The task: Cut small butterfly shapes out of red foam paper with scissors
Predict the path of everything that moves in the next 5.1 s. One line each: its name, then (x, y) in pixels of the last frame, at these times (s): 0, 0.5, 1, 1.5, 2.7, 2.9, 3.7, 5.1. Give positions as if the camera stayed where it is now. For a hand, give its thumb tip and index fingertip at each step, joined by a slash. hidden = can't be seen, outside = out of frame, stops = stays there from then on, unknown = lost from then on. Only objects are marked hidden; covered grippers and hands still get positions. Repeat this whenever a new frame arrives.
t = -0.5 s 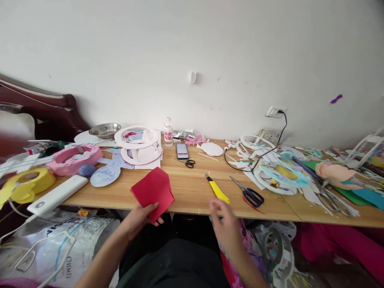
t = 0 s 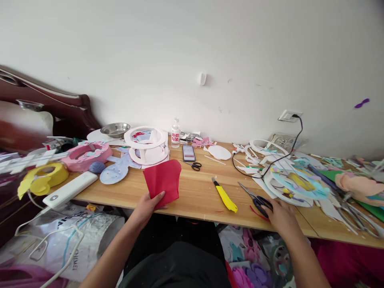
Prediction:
red foam sheet: (163, 182) (155, 176) (148, 178) (132, 183) (141, 181) (146, 184) (149, 186) (160, 194)
small black scissors: (194, 166) (194, 166) (194, 166) (193, 175) (170, 227) (170, 230) (171, 228) (177, 231)
large dark blue-handled scissors: (257, 200) (266, 201) (256, 199) stops
left hand: (167, 191)/(167, 191) (158, 190)/(158, 197) (157, 194)/(153, 201) (145, 194)/(142, 194) (154, 201)/(145, 218) (158, 202)/(152, 220) (152, 203)/(150, 224) (162, 212)/(160, 220)
right hand: (262, 205)/(263, 202) (269, 208)/(270, 207) (213, 174)/(211, 172) (197, 178)/(197, 178) (163, 241)/(170, 239) (162, 240)/(170, 241) (167, 236)/(173, 245) (171, 232)/(172, 237)

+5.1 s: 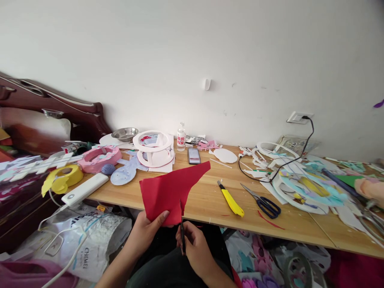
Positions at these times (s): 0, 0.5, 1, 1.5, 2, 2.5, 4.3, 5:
red foam sheet: (167, 194) (162, 201) (165, 205) (166, 207) (168, 217) (171, 218) (158, 209) (170, 200)
small black scissors: (182, 230) (182, 230) (181, 234) (181, 231) (183, 228) (186, 226) hidden (237, 227)
left hand: (168, 211)/(166, 220) (155, 203)/(157, 198) (160, 211)/(159, 214) (163, 212)/(162, 216) (165, 221)/(166, 223) (160, 206)/(162, 195) (153, 206)/(151, 199) (167, 190)/(169, 185)

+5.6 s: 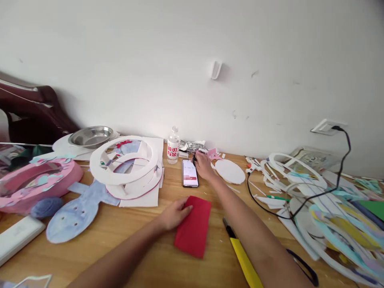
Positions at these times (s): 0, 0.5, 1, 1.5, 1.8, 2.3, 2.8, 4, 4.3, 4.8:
red foam sheet: (194, 226) (190, 217) (191, 214) (189, 212) (189, 212) (187, 219) (184, 226) (178, 168) (188, 172) (181, 170)
small black scissors: (194, 158) (207, 173) (196, 171) (197, 170) (201, 176) (190, 171) (188, 170) (210, 187) (207, 182) (211, 180)
black smartphone: (190, 173) (190, 173) (190, 173) (190, 173) (190, 173) (190, 173) (188, 173) (197, 164) stops
left hand: (193, 206)/(196, 208) (190, 198)/(195, 202) (191, 196)/(196, 201) (190, 195)/(196, 201) (190, 197)/(195, 204) (190, 202)/(196, 209) (187, 203)/(195, 208) (177, 167)/(176, 166) (188, 174)/(185, 169) (192, 172)/(196, 182)
right hand: (196, 162)/(193, 160) (203, 176)/(200, 176) (193, 172)/(191, 167) (193, 174)/(191, 170) (199, 177)/(200, 179) (183, 176)/(193, 172) (182, 174)/(192, 167) (204, 189)/(204, 188) (201, 183)/(203, 183) (206, 182)/(206, 182)

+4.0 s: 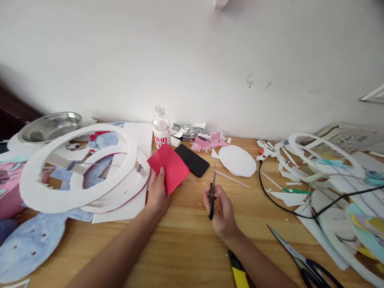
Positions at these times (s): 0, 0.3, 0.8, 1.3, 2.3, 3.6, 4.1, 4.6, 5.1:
red foam sheet: (169, 167) (182, 172) (172, 171) (169, 161) (172, 165) (172, 166) (170, 164) (174, 162) (178, 160)
small black scissors: (212, 193) (208, 184) (214, 181) (201, 183) (202, 182) (204, 183) (203, 183) (204, 183) (206, 181)
left hand: (166, 167)/(166, 163) (182, 177)/(178, 167) (188, 172)/(194, 184) (189, 168)/(189, 171) (192, 171)/(192, 177) (192, 173)/(190, 175) (189, 169)/(188, 172) unknown
right hand: (204, 198)/(204, 193) (200, 187)/(202, 184) (207, 186)/(207, 184) (203, 192)/(204, 187) (203, 191)/(204, 186) (207, 192)/(206, 188) stops

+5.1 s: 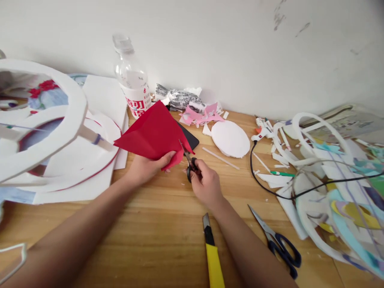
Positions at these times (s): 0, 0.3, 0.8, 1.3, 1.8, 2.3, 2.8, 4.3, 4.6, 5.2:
red foam sheet: (154, 134) (159, 131) (169, 135) (188, 121) (174, 128) (180, 130) (181, 131) (179, 138) (179, 143) (179, 145)
left hand: (175, 153)/(168, 163) (172, 152)/(168, 149) (171, 152)/(166, 147) (170, 142)/(178, 141) (173, 146)/(171, 149) (173, 146)/(163, 158) (174, 149)/(165, 158) (172, 143)/(170, 152) (171, 146)/(164, 160) (169, 146)/(170, 155)

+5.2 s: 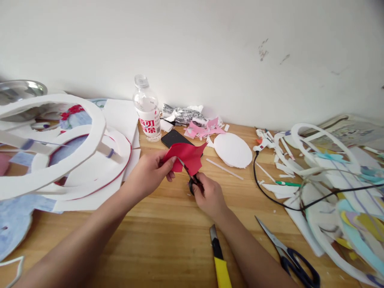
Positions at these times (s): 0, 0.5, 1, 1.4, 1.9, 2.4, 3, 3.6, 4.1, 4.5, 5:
red foam sheet: (186, 157) (185, 161) (185, 166) (181, 162) (193, 162) (186, 164) (185, 151) (186, 156) (183, 149) (190, 149) (187, 148)
small black scissors: (191, 178) (191, 180) (190, 183) (188, 181) (189, 181) (188, 188) (188, 180) (188, 182) (189, 186) (187, 181) (188, 180)
left hand: (178, 158)/(178, 166) (175, 163)/(174, 173) (174, 167)/(174, 178) (170, 160)/(169, 163) (177, 163)/(172, 161) (180, 176)/(177, 175) (174, 170)/(175, 175) (175, 167)/(176, 172) (179, 169)/(178, 179) (182, 170)/(180, 176) (179, 164)/(179, 170)
right hand: (195, 186)/(192, 182) (194, 187)/(192, 185) (193, 188)/(191, 186) (193, 187)/(191, 186) (190, 191)/(191, 188) (188, 197)/(188, 193) (189, 191)/(190, 188) (185, 192)/(191, 191) (187, 190)/(189, 190) (186, 190)/(191, 191) (191, 190)/(190, 188)

